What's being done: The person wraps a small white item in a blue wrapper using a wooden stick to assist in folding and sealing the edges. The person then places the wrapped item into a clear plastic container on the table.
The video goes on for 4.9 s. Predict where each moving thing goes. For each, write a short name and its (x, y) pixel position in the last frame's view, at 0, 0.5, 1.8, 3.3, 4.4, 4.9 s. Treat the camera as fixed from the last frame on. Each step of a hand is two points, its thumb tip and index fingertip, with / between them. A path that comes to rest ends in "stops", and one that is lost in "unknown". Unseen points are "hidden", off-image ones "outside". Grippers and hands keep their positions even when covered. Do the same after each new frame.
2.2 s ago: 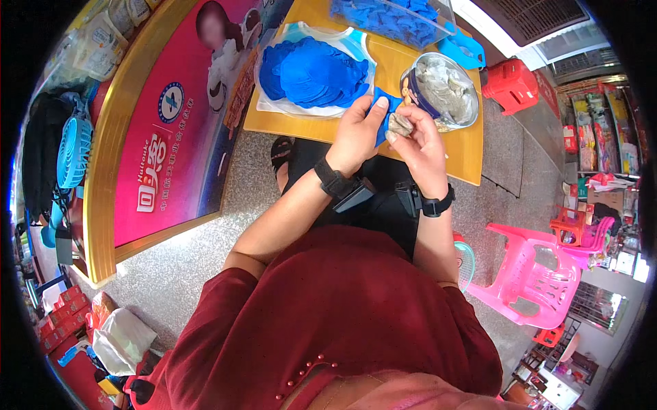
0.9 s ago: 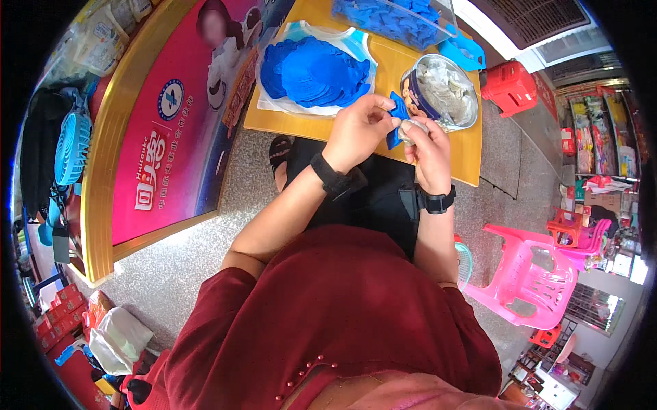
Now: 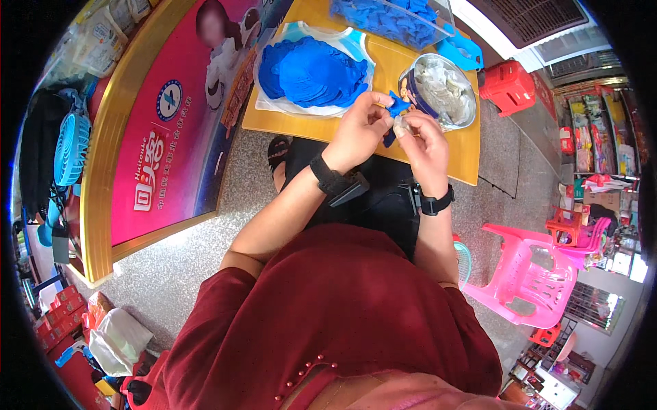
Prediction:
blue fabric wrapper: (396, 109) (393, 110) (381, 128) (394, 117) (397, 112) (392, 105)

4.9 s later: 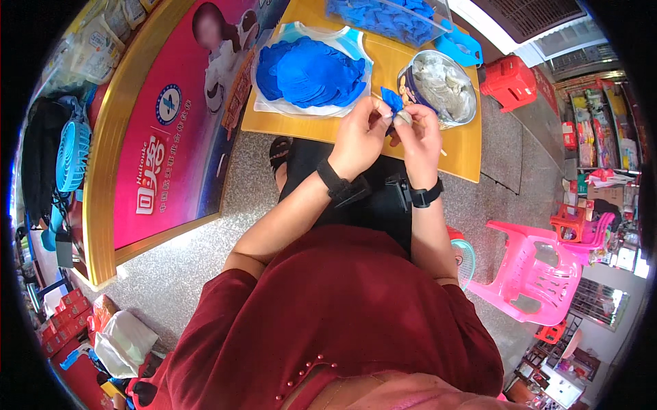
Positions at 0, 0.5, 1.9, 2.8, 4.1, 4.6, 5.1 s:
blue fabric wrapper: (391, 104) (393, 103) (391, 114) (391, 113) (391, 123) (375, 110) (391, 124)
left hand: (386, 120)/(385, 114) (390, 119)/(386, 111) (388, 117)/(394, 100) (398, 120)/(402, 103) (376, 100)/(377, 96) (355, 87)/(377, 94) (382, 98)/(399, 103)
right hand: (399, 122)/(406, 110) (401, 120)/(410, 112) (406, 119)/(409, 124) (423, 115)/(421, 113) (385, 134)/(396, 119) (374, 134)/(381, 117) (388, 129)/(398, 108)

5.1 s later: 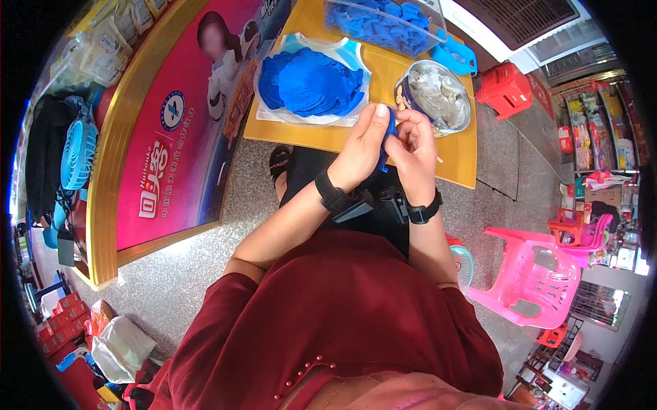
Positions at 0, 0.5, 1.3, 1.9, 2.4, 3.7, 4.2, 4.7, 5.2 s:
blue fabric wrapper: (388, 131) (390, 125) (375, 112) (389, 135) (392, 122) (406, 123) (404, 123) (401, 124) (401, 134)
left hand: (380, 106)/(396, 112) (385, 109)/(388, 111) (370, 102)/(377, 99) (391, 122)/(392, 112) (386, 113)/(384, 103) (403, 133)/(397, 112) (404, 134)/(396, 115) (401, 137)/(393, 114) (401, 135)/(400, 124)
right hand: (386, 136)/(395, 117) (397, 125)/(402, 121) (373, 143)/(380, 124) (392, 149)/(400, 148) (403, 134)/(408, 126) (422, 125)/(422, 118) (429, 124)/(425, 131) (425, 120)/(423, 116) (419, 121)/(418, 120)

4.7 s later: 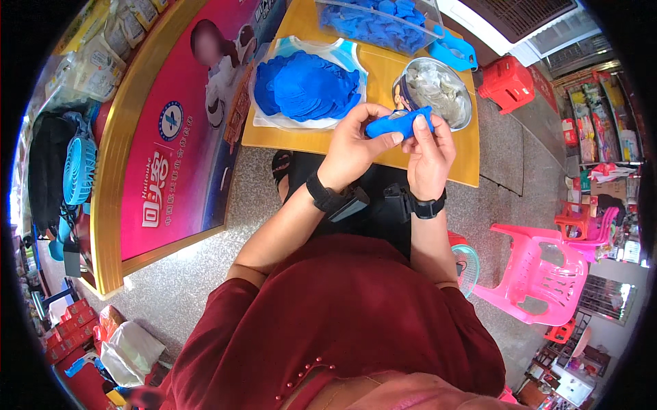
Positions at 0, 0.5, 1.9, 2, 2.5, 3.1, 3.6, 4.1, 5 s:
blue fabric wrapper: (398, 125) (398, 136) (375, 122) (376, 122) (377, 124) (414, 27) (394, 19) hidden hidden
left hand: (399, 138)/(390, 115) (398, 137)/(397, 126) (370, 110)/(363, 85) (373, 111)/(364, 84) (368, 111)/(364, 86) (340, 92)/(336, 75) (311, 85)/(313, 77) (293, 76)/(291, 70) (352, 98)/(334, 76)
right hand: (423, 121)/(420, 116) (416, 122)/(415, 120) (384, 125)/(389, 118) (381, 128)/(386, 120) (391, 118)/(391, 120) (413, 18)/(417, 25) (385, 12)/(394, 9) (329, 88)/(343, 78) (367, 113)/(381, 98)

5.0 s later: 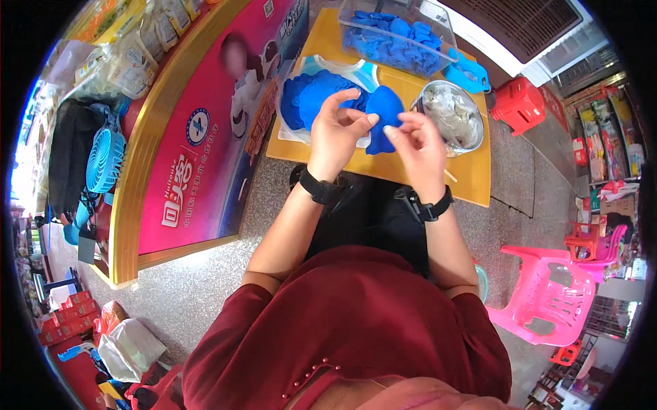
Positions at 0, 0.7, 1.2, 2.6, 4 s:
blue fabric wrapper: (383, 119) (388, 139) (383, 137) (388, 150) (396, 145)
left hand: (374, 118)/(357, 97) (390, 131)/(382, 111) (377, 133)/(376, 105) (398, 134)/(392, 118) (394, 149)/(394, 137)
right hand: (387, 133)/(400, 119) (399, 137)/(397, 138) (394, 140)/(393, 143) (395, 139)/(394, 135) (413, 150)/(413, 146)

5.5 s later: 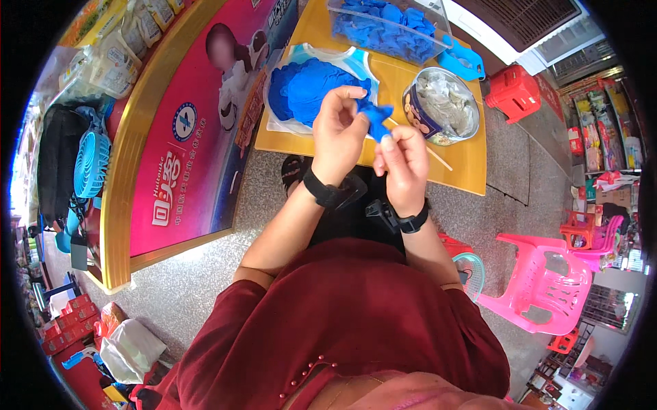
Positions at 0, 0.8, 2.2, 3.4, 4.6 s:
blue fabric wrapper: (375, 119) (374, 142) (374, 120) (371, 117) (362, 99)
wooden stick: (436, 157) (436, 157) (412, 138) (393, 144) (381, 137)
left hand: (367, 118)/(362, 95) (383, 117)/(391, 95) (374, 113)/(375, 95) (376, 111)/(374, 103) (359, 92)/(368, 110)
right hand: (386, 141)/(388, 140) (399, 128)/(393, 130) (415, 142)/(417, 135) (400, 157)/(399, 148) (393, 161)/(382, 155)

